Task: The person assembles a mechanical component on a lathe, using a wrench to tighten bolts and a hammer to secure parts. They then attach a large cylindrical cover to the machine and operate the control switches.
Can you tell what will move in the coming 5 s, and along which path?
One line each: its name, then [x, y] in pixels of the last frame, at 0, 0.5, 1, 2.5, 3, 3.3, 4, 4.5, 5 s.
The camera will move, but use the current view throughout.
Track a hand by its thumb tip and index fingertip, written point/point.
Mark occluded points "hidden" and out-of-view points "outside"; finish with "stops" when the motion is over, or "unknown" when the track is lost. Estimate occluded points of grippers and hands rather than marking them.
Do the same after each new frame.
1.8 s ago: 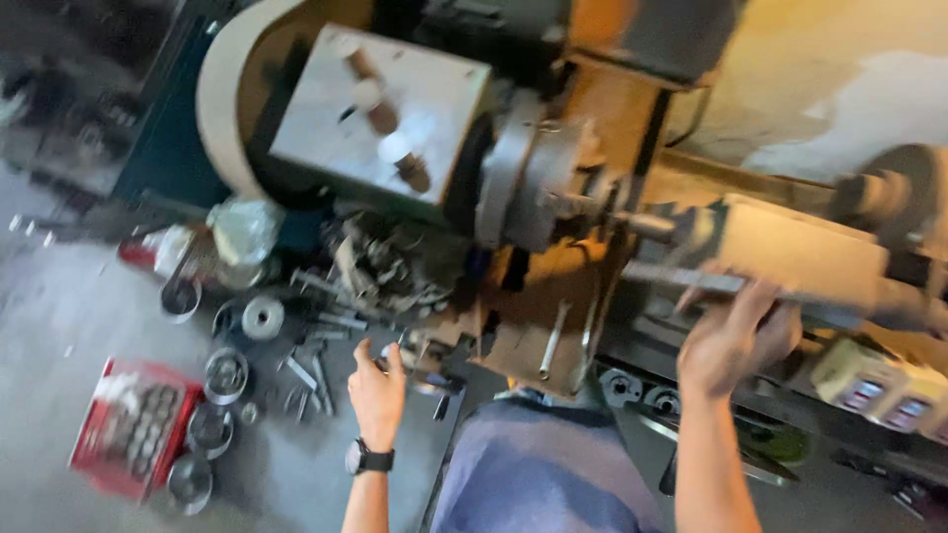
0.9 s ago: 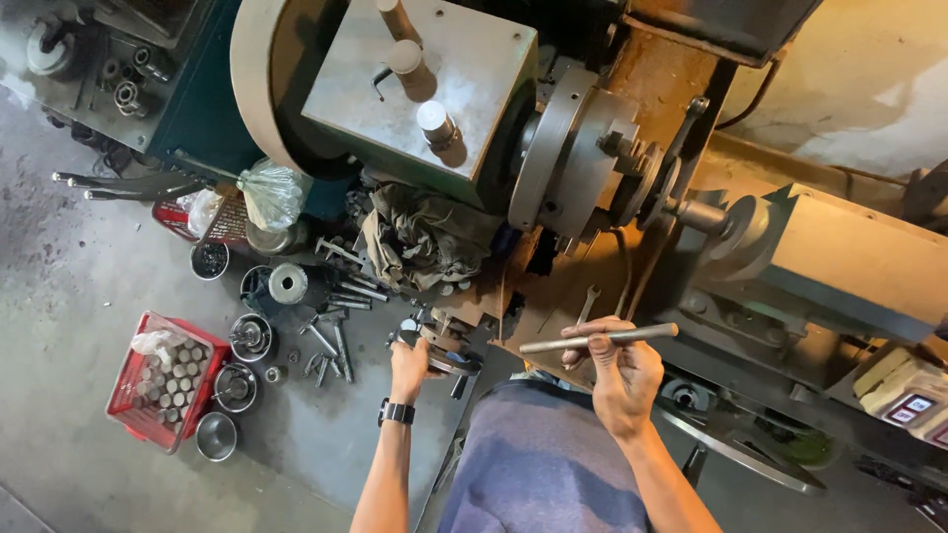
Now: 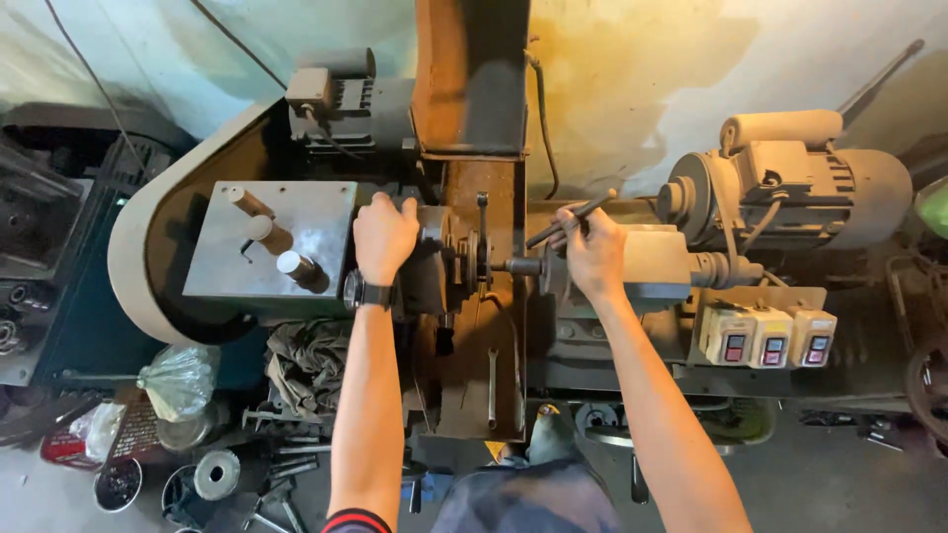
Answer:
metal rod: [572, 219] [567, 221] [569, 221] [462, 409] [568, 224] [574, 216] [571, 218] [574, 219] [469, 390]
round lathe chuck with workpiece: [427, 259] [416, 260] [421, 252] [414, 257] [420, 268] [427, 260] [423, 265] [405, 267] [387, 252]
small metal handwheel: [410, 471] [410, 471] hidden [385, 466] [375, 477] [375, 477] [375, 477] [375, 477] [376, 456]
left hand: [411, 201]/[387, 210] [411, 336]/[384, 314] [404, 237]/[379, 221] [367, 459]/[365, 466] [402, 241]/[384, 220] [414, 205]/[388, 215] [410, 218]/[380, 195] [407, 346]/[384, 325] [363, 440]/[349, 457]
right hand: [564, 211]/[561, 216] [556, 215]/[553, 219] [558, 214]/[556, 220] [453, 410]/[444, 416] [567, 211]/[562, 213] [569, 207]/[564, 210] [564, 206]/[561, 216] [568, 211]/[564, 217] [464, 385]/[455, 391]

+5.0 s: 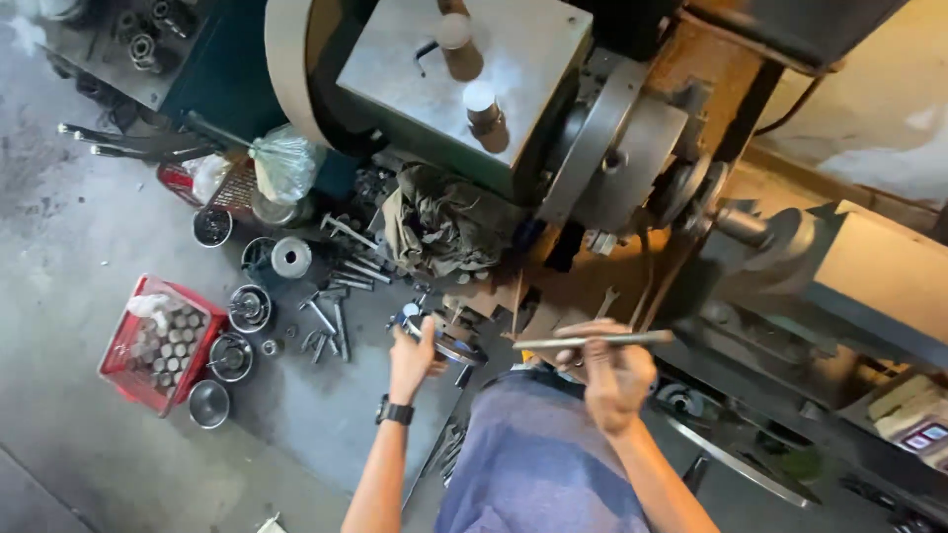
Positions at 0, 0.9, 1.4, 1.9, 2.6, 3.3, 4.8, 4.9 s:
metal rod: [592, 341] [733, 336] [846, 170] [842, 177] [864, 174] [568, 352] [822, 192] [820, 190]
round lathe chuck with workpiece: [619, 151] [619, 151] [592, 162] [587, 165] [611, 162] [602, 148] [599, 169] [597, 168]
small metal handwheel: [443, 342] [444, 342] [525, 409] [525, 409] [525, 409] [436, 345] hidden [529, 394]
left hand: [430, 318]/[409, 325] [429, 320]/[391, 325] [628, 84]/[588, 85] [537, 251]/[515, 214] [577, 207]/[551, 172] [430, 330]/[400, 327] [595, 137]/[579, 100] [566, 200]/[545, 160]
right hand: [591, 334]/[573, 332] [726, 330]/[701, 321] [849, 154]/[828, 164] [845, 156]/[825, 164] [868, 151]/[837, 167] [558, 348]/[545, 345] [821, 174]/[803, 179] [819, 175]/[803, 182]

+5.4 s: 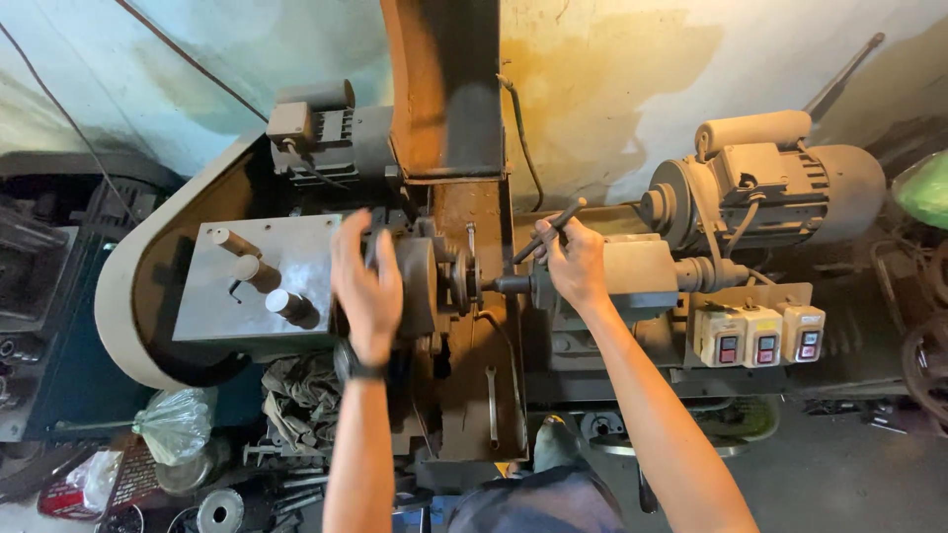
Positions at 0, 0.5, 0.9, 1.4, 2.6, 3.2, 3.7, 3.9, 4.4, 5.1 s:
metal rod: [550, 231] [555, 225] [555, 225] [553, 222] hidden [504, 339] stops
combination wrench: [492, 406] [492, 406] [492, 406] [492, 406] [490, 414] [479, 399] [490, 325] [492, 333] [490, 326] [497, 321]
round lathe chuck with workpiece: [409, 286] [408, 277] [407, 284] [408, 283] [415, 271] [413, 269] [413, 268] [414, 268] [408, 269] [417, 267]
left hand: [384, 235]/[364, 216] [396, 262]/[375, 251] [408, 366]/[373, 350] [392, 255]/[370, 249] [399, 218]/[371, 223] [399, 220]/[371, 219] [395, 226]/[373, 221] [395, 231]/[372, 225] [392, 264]/[368, 242] [403, 251]/[372, 227]
right hand: [539, 222]/[538, 228] [546, 221]/[543, 229] [545, 221]/[542, 229] [550, 214]/[544, 223] [495, 397]/[489, 385] [476, 408]/[473, 398] [486, 316]/[486, 310] [489, 313]/[485, 312] [490, 327]/[491, 327] [497, 317]/[497, 317]

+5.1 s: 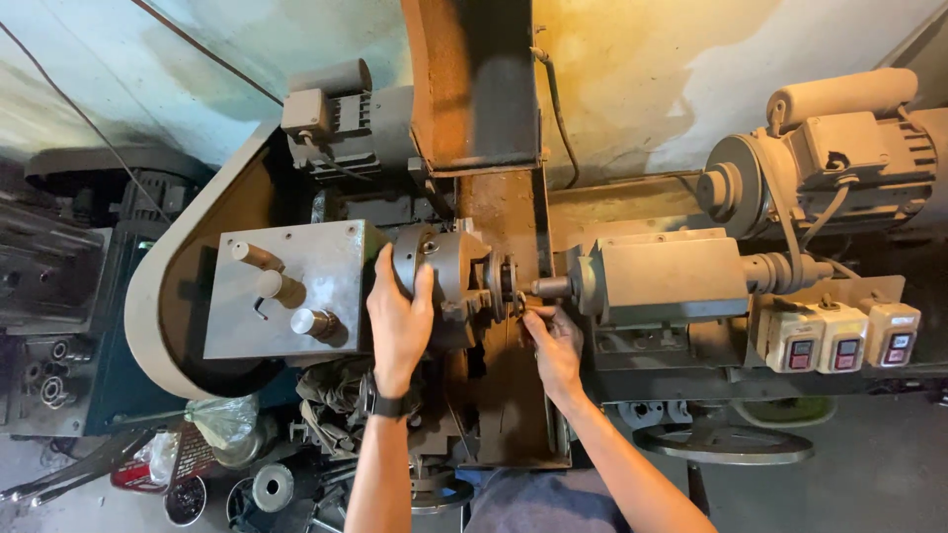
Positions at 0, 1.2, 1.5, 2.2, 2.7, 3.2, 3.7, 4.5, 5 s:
combination wrench: [529, 323] [533, 333] [526, 331] [527, 334] [533, 397] [532, 407] [532, 418] stops
round lathe chuck with workpiece: [438, 283] [433, 289] [431, 289] [430, 285] [427, 274] [419, 297] stops
large cylindrical green cover: [472, 84] [472, 84] [472, 84] [472, 84] [472, 84] [452, 24] [405, 17] [469, 328] [469, 328]
small metal handwheel: [437, 496] [437, 496] [437, 496] [437, 496] hidden hidden hidden hidden [428, 468]
left hand: [422, 264]/[386, 236] [426, 331]/[388, 315] [422, 336]/[372, 321] [417, 302]/[382, 280] [415, 291]/[372, 262] outside [377, 19]/outside [481, 442]/[413, 442] [425, 487]/[411, 478]
right hand: [529, 318]/[529, 317] [539, 332]/[538, 329] [528, 326]/[526, 324] [523, 326]/[524, 328] [544, 372]/[549, 362] [652, 272]/[672, 254] [643, 260]/[652, 249] [528, 484]/[526, 472] [462, 478]/[462, 467]

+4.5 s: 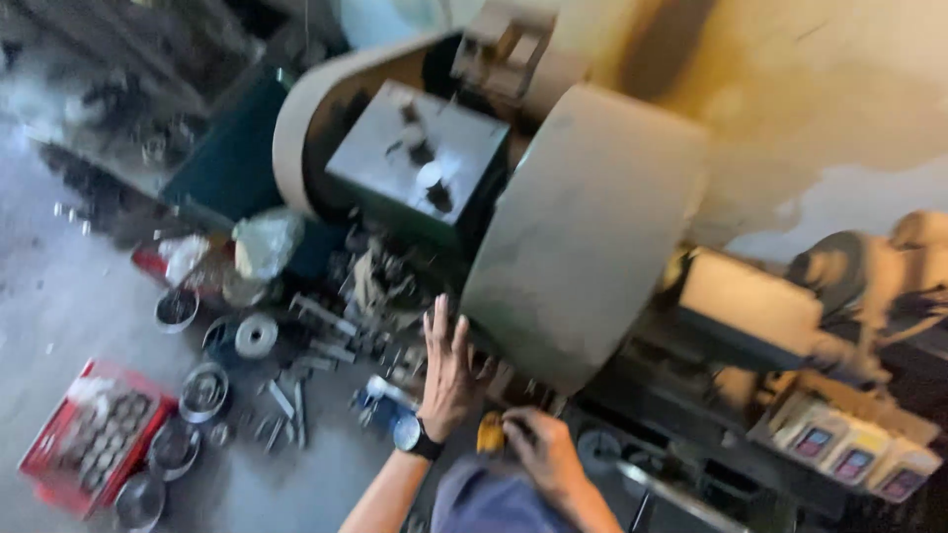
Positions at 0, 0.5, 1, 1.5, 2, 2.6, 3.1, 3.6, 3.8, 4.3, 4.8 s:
small metal handwheel: hidden [403, 397] [409, 402] [402, 391] [401, 386] [402, 382] [407, 392] [401, 399] [405, 399] [430, 411] [430, 411]
left hand: [496, 362]/[459, 318] [389, 415]/[380, 402] [417, 453]/[411, 451] [395, 429]/[396, 429] [412, 425]/[413, 423] [406, 376]/[377, 370] [383, 369]/[387, 378] [378, 373]/[378, 380] [368, 350]/[373, 364] [709, 434]/[710, 389] [736, 404]/[745, 372]
right hand: [507, 429]/[509, 419] [451, 398]/[454, 391] [445, 395]/[448, 391] [446, 397]/[447, 391] [443, 398]/[446, 389] [447, 396]/[451, 387] [450, 394]/[453, 388] [461, 413]/[464, 406] [478, 430]/[481, 423] [798, 454]/[884, 469] [784, 429]/[852, 430]

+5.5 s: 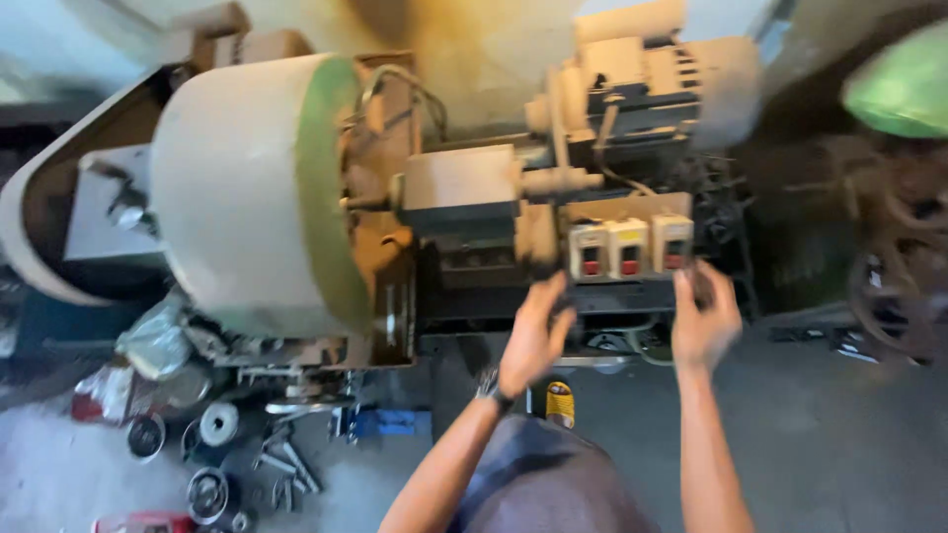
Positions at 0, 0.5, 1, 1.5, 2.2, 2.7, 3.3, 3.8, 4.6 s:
small metal handwheel: [310, 404] [310, 404] [332, 391] [337, 397] [337, 393] stops
left hand: [569, 313]/[564, 277] [309, 411]/[300, 418] [323, 390]/[311, 393] [323, 395]/[293, 418] [328, 390]/[299, 411] [330, 387]/[304, 405] [329, 385]/[305, 404] [330, 385]/[309, 402] [330, 382]/[319, 398]
right hand: [677, 276]/[694, 265] [503, 392]/[504, 377] [485, 400]/[488, 377] [497, 405]/[503, 383] [446, 400]/[443, 376] [437, 419]/[427, 373] stops

